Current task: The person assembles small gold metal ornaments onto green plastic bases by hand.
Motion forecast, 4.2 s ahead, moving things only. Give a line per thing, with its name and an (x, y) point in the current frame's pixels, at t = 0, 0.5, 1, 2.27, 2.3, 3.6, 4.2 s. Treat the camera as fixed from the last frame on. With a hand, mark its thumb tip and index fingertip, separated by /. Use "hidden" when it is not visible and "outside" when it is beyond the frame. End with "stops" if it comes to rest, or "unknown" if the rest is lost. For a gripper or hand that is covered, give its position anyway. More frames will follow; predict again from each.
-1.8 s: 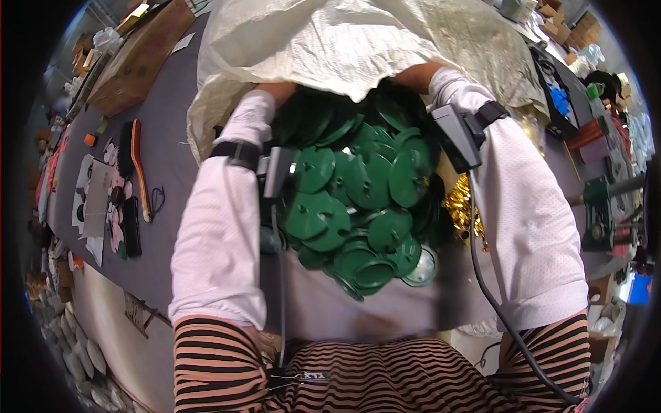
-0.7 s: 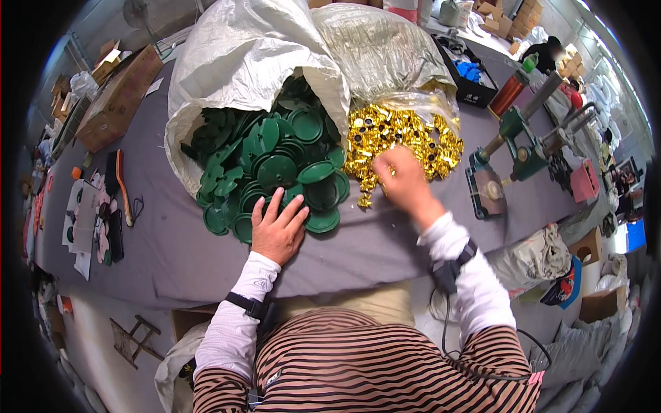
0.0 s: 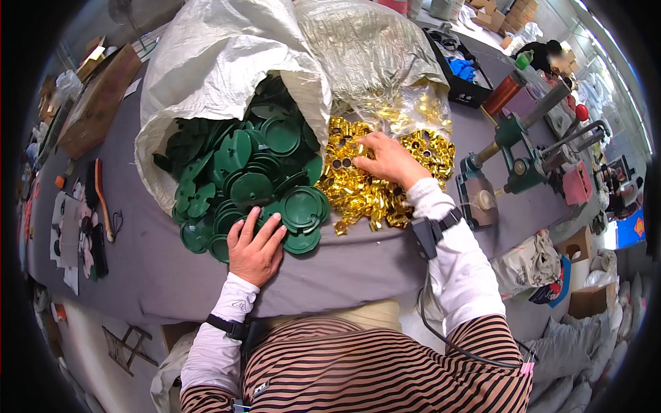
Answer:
green plastic base: hidden hidden hidden (309, 263) (309, 261) (133, 181) (133, 181)
green plastic base: hidden hidden hidden hidden hidden (189, 228) (306, 213)
small gold ornament: hidden hidden (388, 184) (337, 242) (337, 240) (138, 183) (138, 183)
left hand: (277, 245)/(282, 229) (278, 245)/(285, 229) (291, 252)/(288, 235) (319, 267)/(317, 256) (318, 267)/(317, 256) (193, 229)/(176, 211) (285, 197)/(307, 192)
right hand: (358, 161)/(362, 142) (423, 169)/(424, 152) (386, 203)/(388, 195) (329, 259)/(330, 243) (329, 259)/(330, 243) (389, 186)/(398, 164) (401, 158)/(396, 159)

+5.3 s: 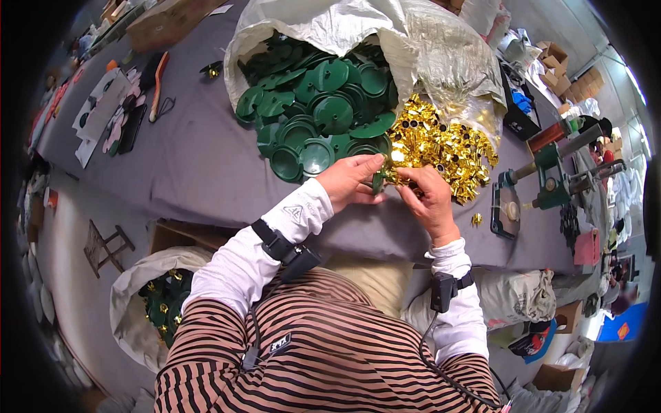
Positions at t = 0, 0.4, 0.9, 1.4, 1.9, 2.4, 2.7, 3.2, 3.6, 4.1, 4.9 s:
green plastic base: (380, 176) (387, 180) (382, 186) (357, 161) (196, 83) (201, 87) (201, 87) (201, 87) (201, 87) hidden hidden
green plastic base: hidden hidden hidden hidden hidden (289, 161) (286, 167) (317, 195) (327, 203) (273, 150) (201, 78)
small gold ornament: (391, 176) (402, 186) (396, 189) (363, 170) (192, 90) (199, 81) (199, 81) (199, 81) (199, 81) hidden hidden
small gold ornament: hidden hidden hidden (401, 174) (399, 175) (373, 181) (349, 181) (332, 198) (343, 205) hidden hidden
handful of gold ornaments: (411, 187) (411, 213) (415, 201) (409, 194) (400, 199) (384, 210) hidden hidden hidden (394, 205) (395, 190)
left hand: (382, 157)/(390, 160) (384, 163)/(397, 168) (387, 174)/(390, 167) (351, 169)/(353, 140) (230, 97)/(215, 85) (300, 180)/(301, 144) (293, 182)/(292, 146) (318, 187)/(330, 175) (333, 219)/(337, 181) (256, 97)/(233, 61) (355, 172)/(360, 161)
right hand: (405, 181)/(406, 168) (412, 190)/(402, 179) (403, 197)/(405, 181) (404, 176)/(398, 163) (403, 174)/(399, 167) (374, 185)/(376, 173) (350, 187)/(351, 173) (341, 206)/(342, 188) (343, 213)/(343, 201) (417, 164)/(392, 169) (381, 185)/(391, 167)

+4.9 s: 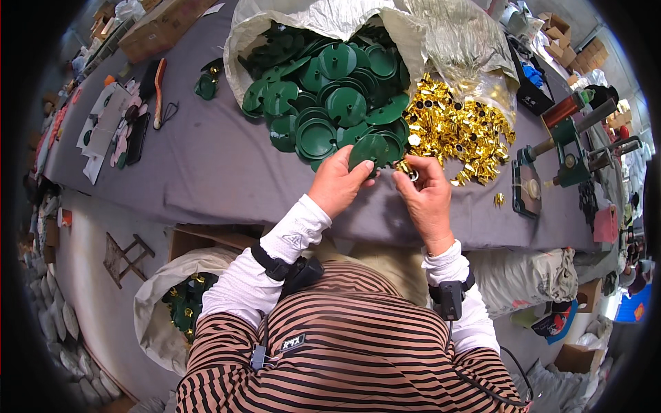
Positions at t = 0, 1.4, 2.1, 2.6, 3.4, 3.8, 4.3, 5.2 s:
green plastic base: (369, 154) (186, 120) stops
green plastic base: hidden (314, 131) (369, 158) (319, 163) (200, 98) stops
green plastic base: hidden hidden hidden hidden hidden (283, 132) (307, 122) (367, 137)
small gold ornament: (405, 167) (165, 125) hidden hidden hidden hidden hidden hidden
small gold ornament: hidden (402, 157) (382, 164) (347, 167) hidden hidden hidden hidden
small gold ornament: hidden hidden hidden hidden (407, 154) (388, 155) (376, 151) (380, 145)
handful of gold ornaments: (413, 178) (405, 196) (394, 206) (364, 204) (426, 212) (405, 206) (383, 201) hidden
left hand: (371, 163)/(375, 150) (309, 144)/(317, 133) (366, 173)/(368, 160) (328, 169)/(327, 154) (196, 111)/(193, 103) (288, 142)/(264, 122) (299, 135)/(289, 126) (364, 157)/(359, 145)
right hand: (399, 174)/(407, 154) (400, 160)/(404, 145) (381, 172)/(382, 157) (353, 173)/(350, 163) (428, 172)/(423, 160) (403, 168)/(401, 155) (376, 159)/(381, 145) (380, 159)/(386, 146)

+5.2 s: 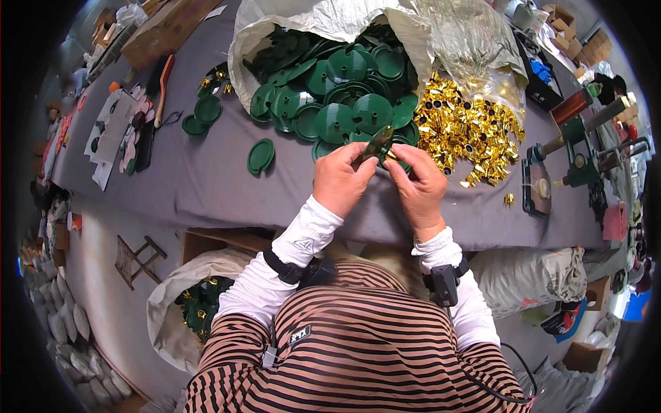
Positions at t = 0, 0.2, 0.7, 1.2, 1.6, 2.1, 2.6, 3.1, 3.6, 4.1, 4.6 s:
green plastic base: (377, 146) (376, 150) (326, 143) (165, 116) stops
green plastic base: (261, 156) (261, 156) (261, 156) (266, 154) (339, 160) (374, 171) (358, 176) (197, 112) stops
green plastic base: hidden hidden (331, 184) (331, 184) (331, 184) (331, 184) (331, 184) (331, 184) (357, 164) (383, 167) (325, 144)
small gold ornament: (390, 155) (387, 158) (334, 150) (159, 109) (159, 109) (159, 109) (159, 109) hidden hidden hidden hidden
small gold ornament: hidden hidden hidden (424, 174) (384, 172) (391, 177) (371, 179) hidden hidden hidden hidden
small gold ornament: hidden hidden hidden hidden hidden hidden hidden (445, 173) (422, 166) (395, 176) (335, 153)
left hand: (374, 161)/(369, 149) (376, 166)/(374, 154) (323, 154)/(320, 145) (270, 160)/(263, 144) (339, 162)/(345, 150) (378, 185)/(383, 164) (355, 191)/(357, 168) (289, 154)/(276, 127) (364, 175)/(361, 158) (384, 182)/(381, 169) (324, 156)/(324, 145)
right hand: (390, 163)/(396, 150) (391, 166)/(396, 152) (406, 152)/(395, 152) (438, 164)/(426, 155) (386, 182)/(388, 171) (389, 189)/(394, 185) (367, 191)/(370, 186) (440, 178)/(449, 164) (424, 175)/(430, 159) (403, 188)/(403, 171) (411, 184)/(415, 168)

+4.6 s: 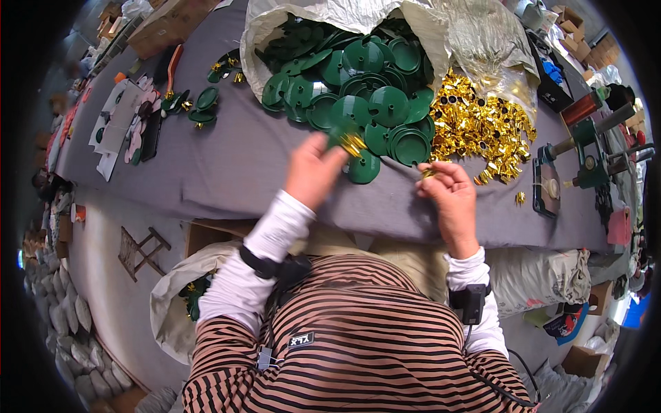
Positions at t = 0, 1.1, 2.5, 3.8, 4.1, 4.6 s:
green plastic base: (362, 166) (383, 169) hidden hidden hidden hidden
green plastic base: hidden (346, 134) (354, 137) (327, 115) hidden hidden
small gold ornament: (427, 172) (390, 181) hidden hidden hidden hidden
small gold ornament: hidden hidden (457, 177) (332, 124) hidden hidden
small gold ornament: hidden hidden hidden hidden (485, 179) (434, 194)
left hand: (341, 147)/(341, 136) (381, 173)/(377, 163) (360, 153)/(354, 119) (321, 126)/(312, 115) (295, 113)/(287, 98) (344, 159)/(341, 145)
right hand: (427, 179)/(431, 163) (394, 192)/(397, 174) (463, 176)/(460, 163) (464, 187)/(468, 175) (480, 183)/(489, 173) (430, 201)/(435, 187)

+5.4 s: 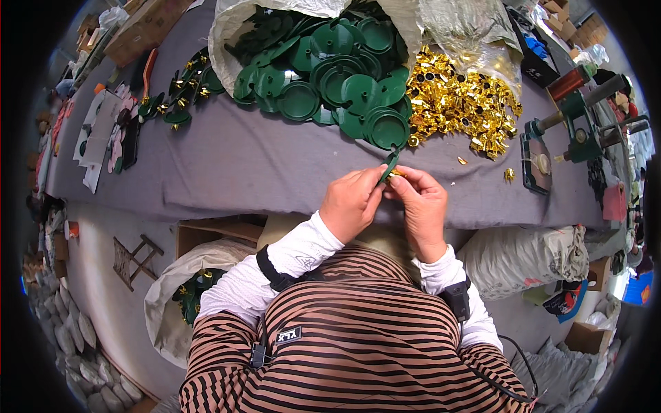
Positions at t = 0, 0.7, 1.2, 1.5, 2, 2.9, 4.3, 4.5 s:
green plastic base: (389, 168) (176, 67) (176, 67) hidden hidden hidden hidden hidden
green plastic base: (387, 130) (387, 130) (376, 150) (366, 158) (358, 152) (375, 176) hidden hidden
small gold ornament: hidden hidden (412, 141) (415, 141) (407, 163) (390, 176) hidden hidden
left hand: (381, 185)/(384, 173) (363, 130)/(362, 105) (375, 170)/(383, 133) (372, 179)/(377, 144) (353, 143)/(354, 130) (380, 171)/(379, 152) (353, 140)/(357, 122) (373, 156)/(377, 138)
right hand: (390, 182)/(395, 170) (464, 184)/(466, 184) (414, 150)/(415, 138) (411, 149)/(416, 138) (412, 169)/(410, 145) (391, 185)/(389, 168) (451, 155)/(458, 142) (442, 152)/(450, 138)

